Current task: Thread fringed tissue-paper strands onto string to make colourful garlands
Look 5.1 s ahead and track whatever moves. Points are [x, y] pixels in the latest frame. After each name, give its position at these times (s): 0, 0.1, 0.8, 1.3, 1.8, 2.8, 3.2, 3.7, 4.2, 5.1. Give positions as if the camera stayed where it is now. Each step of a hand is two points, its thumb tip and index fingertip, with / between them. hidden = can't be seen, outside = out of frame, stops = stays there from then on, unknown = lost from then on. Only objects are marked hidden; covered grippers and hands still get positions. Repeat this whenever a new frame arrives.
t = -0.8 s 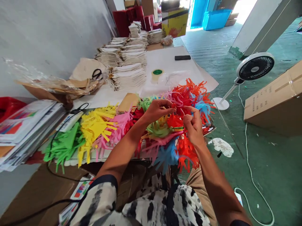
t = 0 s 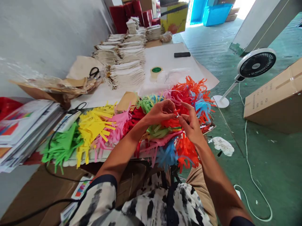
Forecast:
white string: [178, 116] [179, 116] [184, 117] [185, 117] [179, 124] [188, 114] [184, 109] [177, 111] [175, 111] [173, 114]
orange-red fringed tissue strand: [172, 123] [172, 123] [176, 124] [179, 125] [179, 124] [179, 124] hidden hidden hidden hidden
blue fringed tissue strand: [202, 108] [202, 108] [202, 108] [202, 108] [206, 108] [168, 108] [172, 115] [169, 117] [165, 118] [164, 116]
left hand: [179, 117]/[174, 110] [181, 120]/[178, 109] [186, 117]/[186, 112] [188, 110]/[187, 111] [197, 114]/[193, 117] [172, 97]/[168, 103] [179, 115]/[175, 116] [176, 119]/[174, 119] [173, 118]/[174, 116] [170, 113]/[168, 113]
right hand: [179, 117]/[180, 103] [179, 116]/[181, 104] [183, 120]/[185, 109] [185, 122]/[183, 124] [181, 128]/[177, 129] [188, 118]/[185, 120] [183, 114]/[181, 113] [175, 115]/[174, 116] [174, 116]/[173, 116] [172, 119]/[172, 122]

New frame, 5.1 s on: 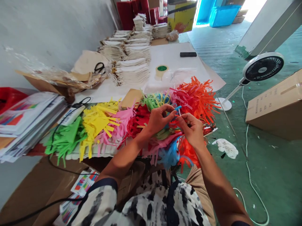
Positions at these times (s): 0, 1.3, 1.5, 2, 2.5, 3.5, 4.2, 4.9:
white string: [180, 113] [184, 118] [187, 117] [182, 122] [182, 122] [190, 111] [187, 109] [187, 109]
blue fringed tissue strand: [172, 114] [181, 126] [185, 124] [177, 123] [177, 123] [177, 123] hidden hidden
red fringed tissue strand: [182, 99] [182, 99] [182, 99] [186, 104] [184, 99] [180, 115] stops
left hand: [177, 112]/[174, 112] [184, 115]/[182, 116] [186, 113]/[185, 114] [183, 105]/[195, 101] [185, 111]/[185, 113] [189, 114]/[182, 119] [184, 116]/[181, 116] [182, 114]/[181, 113]
right hand: [178, 118]/[178, 121] [182, 120]/[183, 119] [188, 120]/[187, 122] [182, 126]/[183, 132] [181, 126]/[182, 131] [190, 113]/[188, 111] [186, 113]/[184, 114] [186, 113]/[185, 115]

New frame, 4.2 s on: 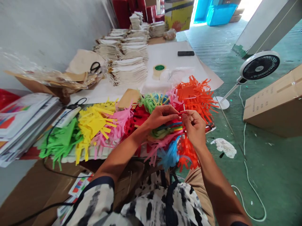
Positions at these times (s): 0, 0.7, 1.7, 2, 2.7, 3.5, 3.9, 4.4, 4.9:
white string: [184, 109] [185, 109] [183, 114] [183, 113] [200, 112] [198, 113] stops
red fringed tissue strand: [175, 118] [175, 116] [175, 118] [176, 118] [180, 114] [182, 115] stops
pink fringed tissue strand: [174, 97] [174, 97] [174, 97] [174, 97] [174, 97] [173, 89] [167, 76] [177, 110] [175, 102]
left hand: [181, 117]/[179, 117] [179, 114]/[179, 113] [181, 111]/[176, 113] [183, 111]/[179, 113] [181, 120]/[173, 125] [172, 83]/[174, 83] [167, 77]/[161, 82] [172, 107]/[179, 111] [181, 105]/[181, 106]
right hand: [183, 114]/[181, 115] [183, 113]/[182, 115] [181, 114]/[180, 120] [181, 115]/[180, 121] [199, 111]/[197, 116] [197, 116]/[194, 120] stops

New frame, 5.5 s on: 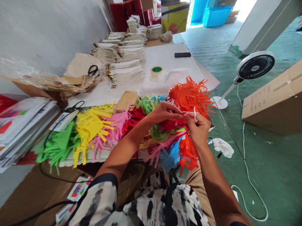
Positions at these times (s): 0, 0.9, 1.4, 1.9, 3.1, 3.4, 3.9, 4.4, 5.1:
white string: [195, 114] [194, 114] [194, 115] [183, 113] [198, 112] [202, 112] [197, 110] [193, 111] [193, 111]
pink fringed tissue strand: [176, 115] [174, 116] [178, 117] [180, 112] [169, 119] [165, 118] stops
yellow fringed tissue strand: [158, 111] [158, 111] [158, 111] [158, 111] [158, 111] [158, 111] [156, 92] [171, 108] [169, 105]
left hand: [185, 118]/[184, 116] [181, 115]/[182, 115] [180, 113]/[177, 114] [179, 109]/[176, 110] [187, 116]/[186, 109] [154, 102]/[160, 100] [148, 86]/[149, 86] [164, 109]/[170, 105] [182, 113]/[179, 116]
right hand: [185, 115]/[184, 115] [185, 114]/[183, 116] [186, 114]/[185, 118] [183, 116]/[186, 127] [197, 113]/[195, 117] [203, 112]/[201, 119] [198, 113]/[195, 119] [194, 114]/[192, 120] [194, 115]/[191, 121]

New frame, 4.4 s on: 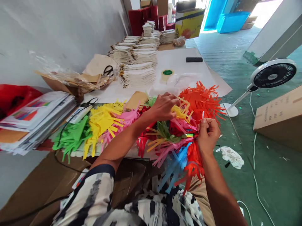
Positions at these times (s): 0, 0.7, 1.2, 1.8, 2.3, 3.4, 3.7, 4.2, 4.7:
white string: [203, 116] [203, 115] [196, 115] [195, 115] [195, 115] [193, 117] [195, 118] stops
yellow fringed tissue strand: [181, 111] [179, 108] [180, 115] [182, 118] [184, 118] [188, 119] [190, 120] [190, 121] [186, 125]
left hand: [174, 111]/[180, 107] [191, 116]/[187, 119] [199, 120]/[192, 127] [195, 122]/[194, 121] [193, 121]/[193, 120] [193, 116]/[186, 115] [196, 120]/[192, 118] [200, 118]/[198, 115] [195, 115]/[195, 114]
right hand: [204, 119]/[201, 125] [204, 120]/[200, 126] [198, 120]/[195, 119] [198, 120]/[194, 121] [197, 120]/[194, 121] [196, 120]/[193, 124] [198, 119]/[195, 124] [199, 120]/[196, 126] [196, 120]/[195, 122]

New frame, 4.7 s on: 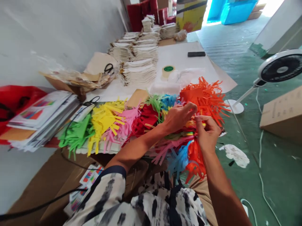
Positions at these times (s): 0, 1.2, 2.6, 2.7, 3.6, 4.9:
white string: [195, 116] [203, 109] [197, 111] [196, 111] [197, 114] hidden
yellow fringed tissue strand: [185, 122] [193, 121] [193, 121] [193, 121] [193, 121] hidden
light green fringed tissue strand: [154, 102] [168, 109] [169, 113] [169, 113] [171, 112] [177, 120]
left hand: [196, 112]/[196, 110] [194, 113]/[195, 113] [195, 115]/[195, 115] [195, 114]/[194, 115] [199, 114]/[191, 113] [193, 123]/[184, 123]
right hand: [197, 117]/[195, 119] [204, 115]/[201, 117] [199, 115]/[197, 120] stops

